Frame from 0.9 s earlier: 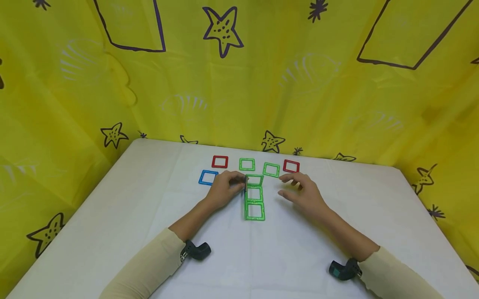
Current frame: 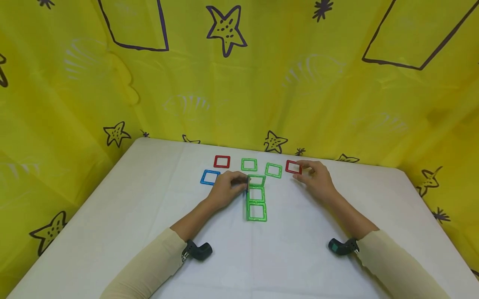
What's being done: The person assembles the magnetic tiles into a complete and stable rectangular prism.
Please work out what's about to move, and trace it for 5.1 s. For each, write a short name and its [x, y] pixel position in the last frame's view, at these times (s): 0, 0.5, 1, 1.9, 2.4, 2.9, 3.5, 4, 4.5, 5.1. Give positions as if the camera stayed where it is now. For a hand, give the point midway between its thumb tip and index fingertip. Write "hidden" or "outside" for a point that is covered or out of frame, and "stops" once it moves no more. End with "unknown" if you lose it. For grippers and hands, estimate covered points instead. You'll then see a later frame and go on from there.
red square magnetic tile: [293, 167] [293, 167] [295, 167] [295, 169] [295, 171] [291, 175] [285, 182] [279, 186] [273, 188] [268, 190]
right hand: [299, 169] [302, 166] [304, 168] [306, 172] [301, 177] [296, 183] [288, 190] [282, 195] [277, 198] [272, 199]

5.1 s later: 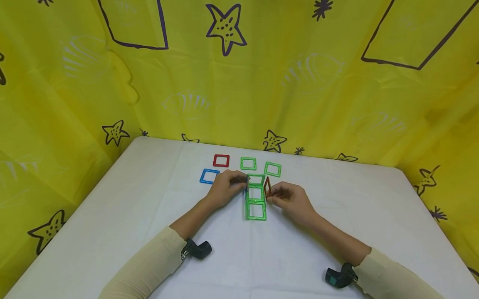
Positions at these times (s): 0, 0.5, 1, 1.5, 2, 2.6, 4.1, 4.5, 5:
right hand: [272, 198] [271, 200] [270, 200] [269, 200] [272, 199] [280, 185] [284, 170] stops

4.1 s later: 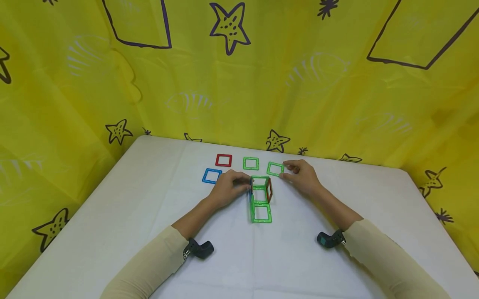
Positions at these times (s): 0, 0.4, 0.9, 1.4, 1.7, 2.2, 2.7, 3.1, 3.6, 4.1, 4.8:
green square magnetic tile: [275, 169] [276, 168] [280, 168] [281, 169] [281, 170] [281, 172] [282, 177] [283, 183] [283, 190] [282, 197] [280, 203]
right hand: [287, 170] [287, 170] [290, 170] [291, 172] [290, 174] [289, 178] [288, 185] [288, 192] [287, 201] [286, 208] [282, 215]

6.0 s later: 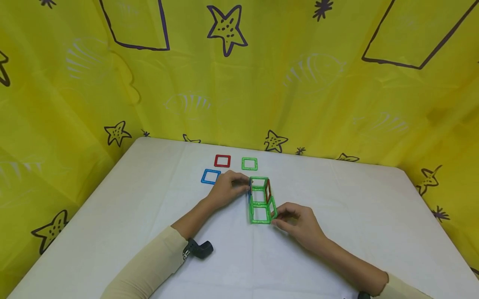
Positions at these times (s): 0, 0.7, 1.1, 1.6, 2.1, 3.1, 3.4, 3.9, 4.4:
red square magnetic tile: [268, 192] [268, 192] [268, 192] [268, 192] [268, 192] [272, 195] [273, 196] stops
green square magnetic tile: [273, 209] [271, 210] [271, 210] [271, 211] [271, 211] [270, 215] [271, 216] [270, 217] [268, 219]
left hand: [253, 186] [253, 186] [253, 185] [253, 186] [253, 186] [254, 186] [252, 183] [231, 169] [220, 174]
right hand: [276, 221] [274, 221] [274, 221] [278, 218] [282, 198] [277, 187] [278, 187] [280, 189] [283, 193]

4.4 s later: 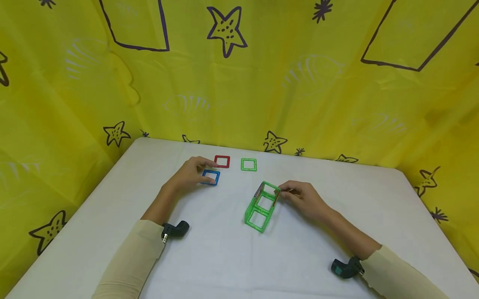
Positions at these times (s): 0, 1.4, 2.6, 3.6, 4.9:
green magnetic tile box assembly: [262, 207] [266, 197] [268, 189] [268, 187] [262, 187]
red square magnetic tile: [275, 200] [270, 186] [276, 181] [275, 181] [270, 180]
green square magnetic tile: [267, 220] [252, 192] [258, 179] [257, 178] [252, 178]
blue square magnetic tile: [210, 177] [210, 177] [210, 178] [224, 178] [236, 181]
left hand: [219, 174] [218, 178] [219, 179] [228, 177] [239, 179]
right hand: [283, 193] [289, 198] [292, 188] [289, 187] [284, 186]

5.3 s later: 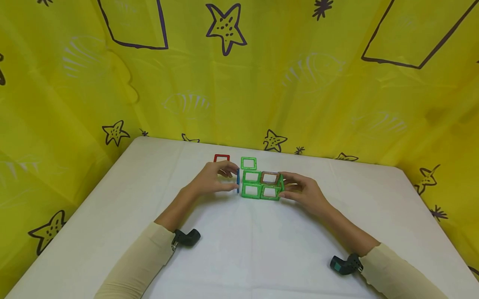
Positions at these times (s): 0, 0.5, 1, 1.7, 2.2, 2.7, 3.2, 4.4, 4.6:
left hand: [241, 179] [243, 181] [243, 182] [241, 181] [230, 166] [226, 161] stops

